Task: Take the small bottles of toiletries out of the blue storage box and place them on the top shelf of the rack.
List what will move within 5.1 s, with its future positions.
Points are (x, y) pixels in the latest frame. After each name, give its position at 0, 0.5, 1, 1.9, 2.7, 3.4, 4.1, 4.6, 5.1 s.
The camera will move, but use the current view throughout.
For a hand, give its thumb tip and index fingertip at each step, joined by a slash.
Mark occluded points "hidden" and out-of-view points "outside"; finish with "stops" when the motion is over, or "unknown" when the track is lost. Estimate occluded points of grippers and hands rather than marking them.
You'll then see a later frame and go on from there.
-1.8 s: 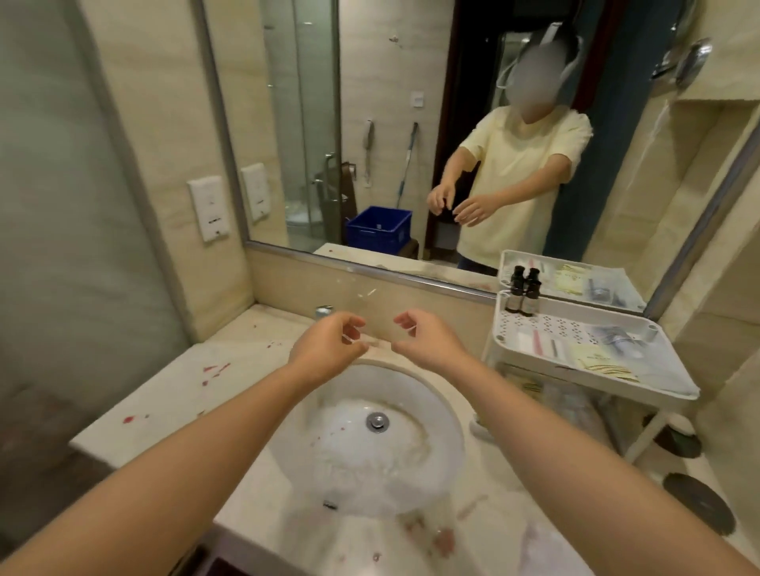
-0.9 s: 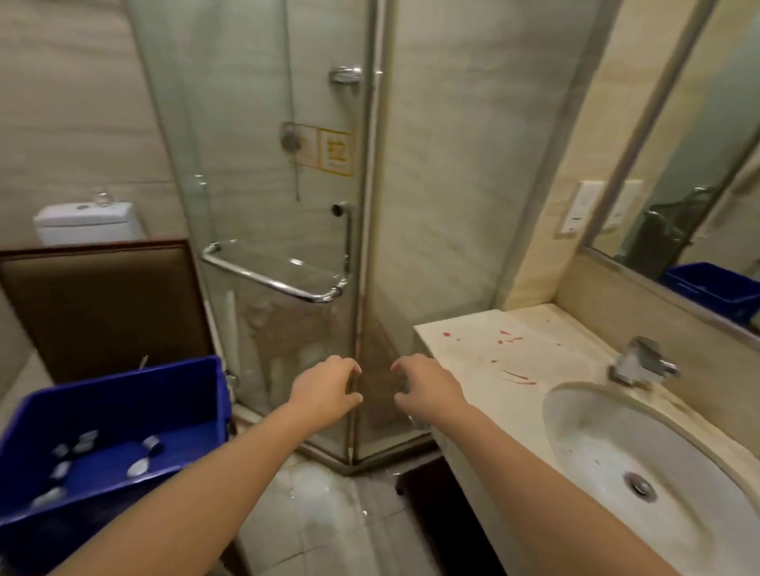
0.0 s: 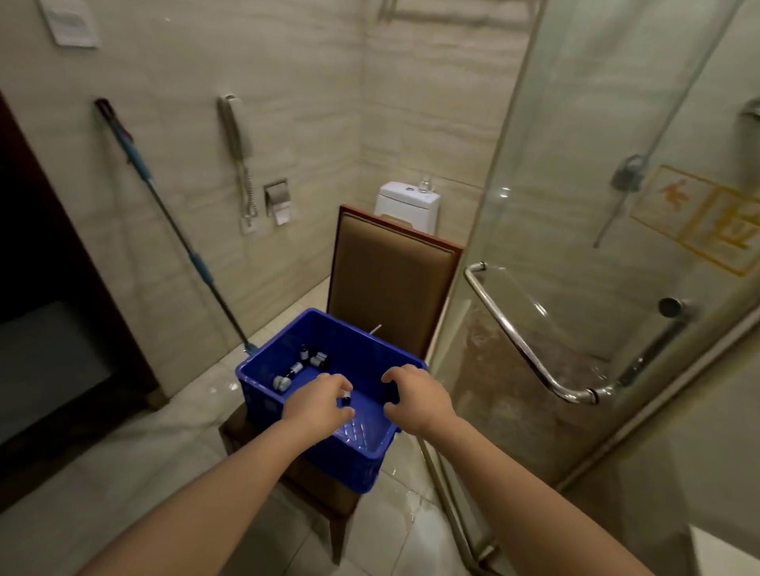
small dark bottle with white label: (316, 361) (316, 361) (316, 361) (316, 361) (316, 361) (317, 359) (322, 377) (319, 380) (306, 356)
small dark bottle with white label: (347, 395) (347, 395) (347, 395) (347, 395) (347, 395) (347, 398) (343, 405) (339, 399) (327, 371)
left hand: (356, 404)/(351, 383) (332, 381)/(324, 363) (313, 345)/(315, 334) (289, 370)/(290, 364) (298, 389)/(301, 381) (309, 372)/(323, 360) (315, 377)/(322, 370) (322, 371)/(322, 375) (307, 343)/(315, 350)
right hand: (388, 400)/(383, 373) (363, 373)/(355, 354) (340, 343)/(339, 330) (323, 362)/(325, 356) (326, 378)/(325, 373) (345, 387)/(348, 375) (344, 395)/(348, 383) (334, 382)/(337, 381) (319, 346)/(317, 350)

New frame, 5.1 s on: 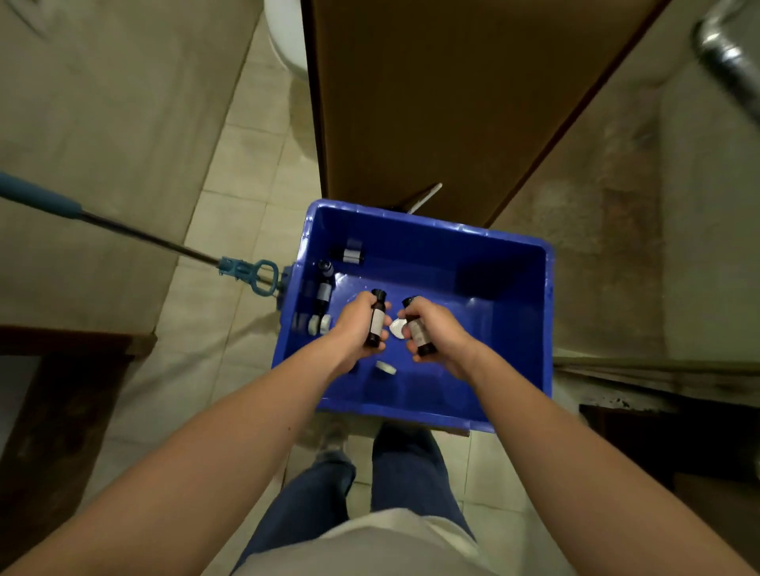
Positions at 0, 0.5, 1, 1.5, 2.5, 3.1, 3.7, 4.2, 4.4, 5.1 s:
small dark bottle with white label: (375, 321) (395, 326) (626, 373) outside hidden hidden hidden hidden hidden hidden
small dark bottle with white label: (418, 328) (466, 338) (688, 431) outside hidden hidden hidden hidden hidden hidden
left hand: (369, 301)/(390, 310) (408, 273)/(415, 300) (717, 330)/(685, 358) outside unknown
right hand: (406, 314)/(402, 320) (463, 297)/(445, 320) outside/(712, 396) unknown

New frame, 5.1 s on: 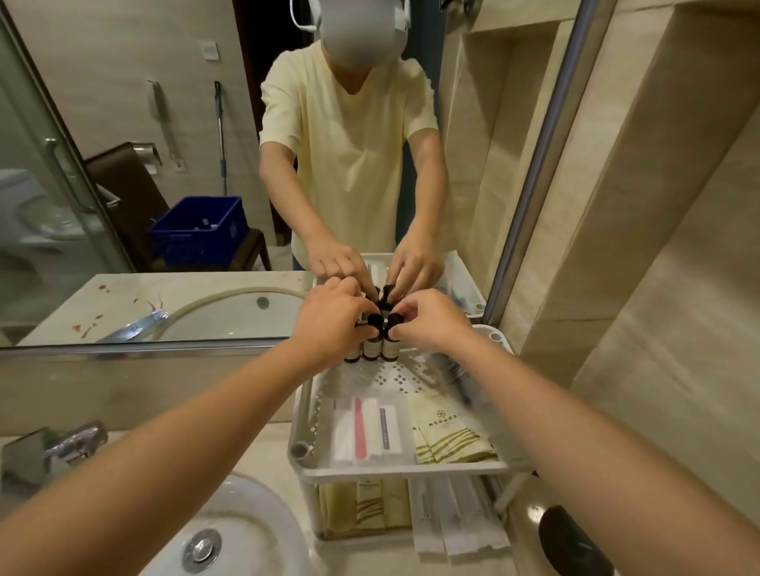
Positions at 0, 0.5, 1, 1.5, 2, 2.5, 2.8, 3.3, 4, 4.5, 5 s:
left hand: (382, 324)/(382, 302) (375, 318)/(377, 293) (362, 347)/(361, 320) (235, 449)/(231, 403) outside unknown
right hand: (388, 333)/(388, 326) (391, 326)/(386, 301) (393, 347)/(387, 333) (266, 449)/(259, 420) outside unknown

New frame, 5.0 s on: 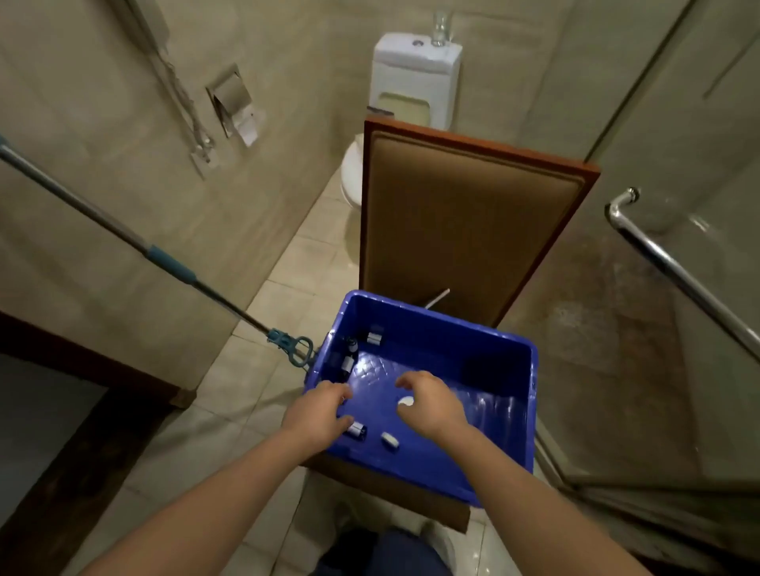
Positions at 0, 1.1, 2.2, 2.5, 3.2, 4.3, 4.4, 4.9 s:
small dark bottle with white label: (354, 429) (357, 428) (356, 390) (356, 382) (363, 388) (378, 373) (387, 363) (469, 348)
small dark bottle with white label: (351, 346) (351, 346) (351, 346) (354, 340) (372, 356) (426, 369) (438, 368) (533, 380)
left hand: (355, 414)/(353, 391) (343, 420)/(354, 414) (362, 386)/(357, 380) (359, 375)/(353, 374) (363, 373)/(354, 374) (389, 336)/(392, 352) (400, 327)/(402, 346) (497, 319)/(493, 336)
right hand: (402, 401)/(397, 378) (391, 407)/(385, 396) (360, 350)/(360, 334) (350, 343)/(351, 331) (369, 352)/(381, 353) (417, 345)/(410, 358) (435, 335)/(421, 355) (539, 340)/(527, 353)

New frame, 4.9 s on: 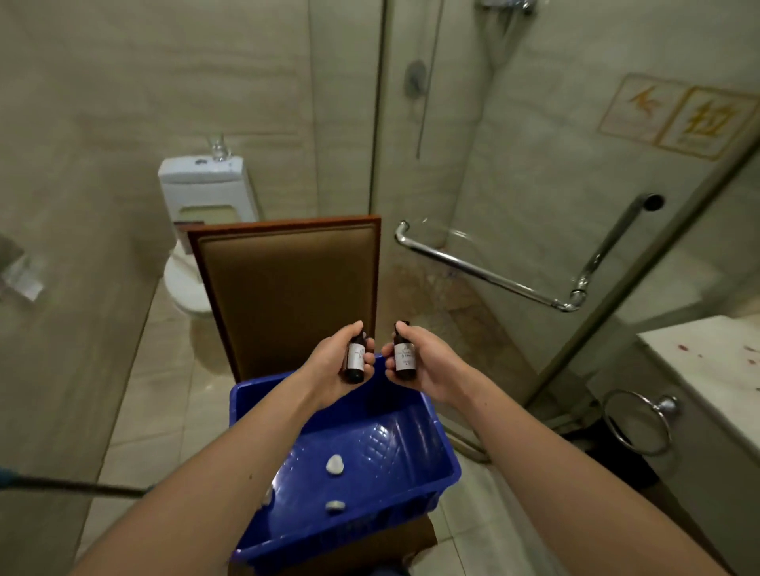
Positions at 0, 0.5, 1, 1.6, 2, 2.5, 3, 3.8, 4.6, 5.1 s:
small dark bottle with white label: (356, 356) (446, 308) (675, 311) outside outside outside outside outside outside outside
small dark bottle with white label: (405, 354) (479, 320) (721, 320) outside outside outside outside outside outside outside
left hand: (363, 325)/(367, 338) (464, 275)/(471, 286) (703, 288)/(710, 280) outside outside outside outside outside outside outside
right hand: (394, 324)/(392, 338) (474, 292)/(473, 293) (726, 301)/(734, 287) outside outside outside outside outside outside outside

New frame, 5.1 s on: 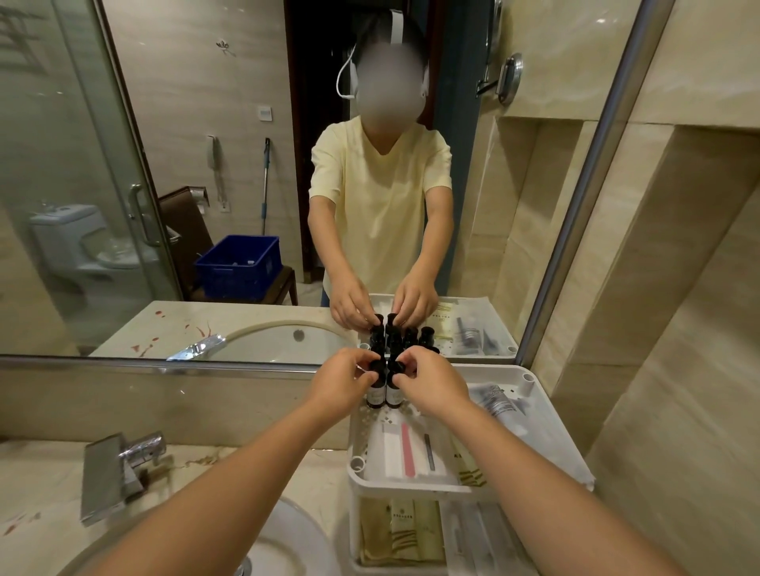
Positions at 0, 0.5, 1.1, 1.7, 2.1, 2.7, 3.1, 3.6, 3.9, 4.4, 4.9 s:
left hand: (375, 370)/(379, 352) (365, 370)/(371, 349) (277, 442)/(279, 413) outside unknown
right hand: (393, 372)/(396, 364) (405, 373)/(408, 354) (300, 446)/(299, 409) outside unknown

